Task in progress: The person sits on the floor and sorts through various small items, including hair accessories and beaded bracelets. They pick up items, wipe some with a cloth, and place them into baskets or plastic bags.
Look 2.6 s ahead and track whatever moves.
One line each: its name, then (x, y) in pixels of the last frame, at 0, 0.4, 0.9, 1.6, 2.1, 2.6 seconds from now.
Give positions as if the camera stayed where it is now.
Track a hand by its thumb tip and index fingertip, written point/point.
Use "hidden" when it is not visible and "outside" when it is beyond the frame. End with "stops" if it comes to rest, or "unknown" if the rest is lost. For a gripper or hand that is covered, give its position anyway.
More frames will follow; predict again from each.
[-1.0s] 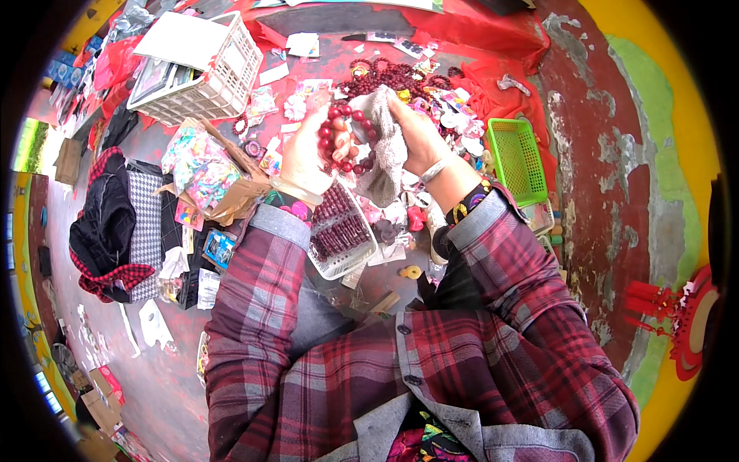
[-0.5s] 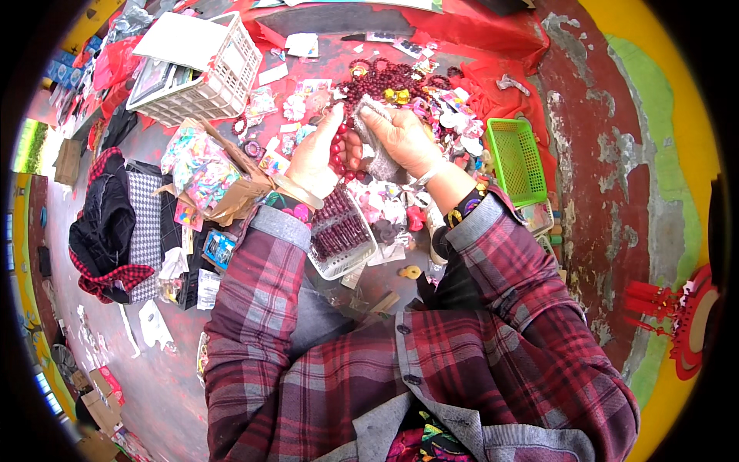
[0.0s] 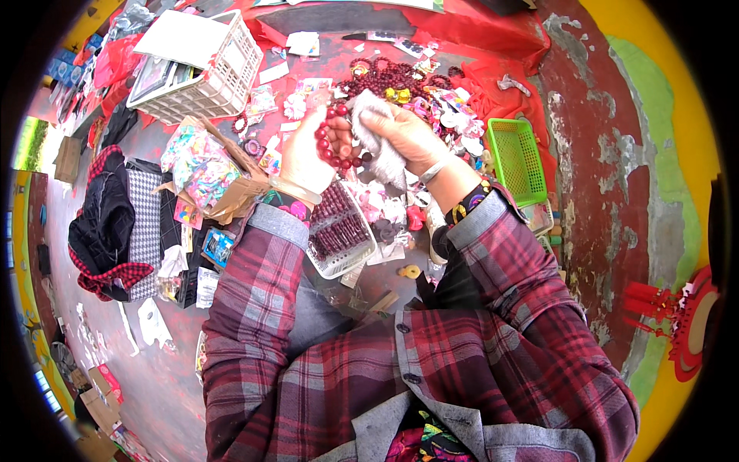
red beaded bracelet: (339, 135) (345, 150) (342, 133) (344, 135) (352, 155) (342, 140)
left hand: (321, 108)/(339, 121) (342, 116)/(351, 130) (323, 112)/(343, 124) (317, 108)/(334, 124) (348, 117)/(357, 144) (325, 109)/(342, 125)
right hand: (370, 108)/(358, 111) (363, 114)/(356, 137) (365, 117)/(352, 117) (379, 100)/(361, 109) (365, 116)/(357, 130) (365, 115)/(351, 117)

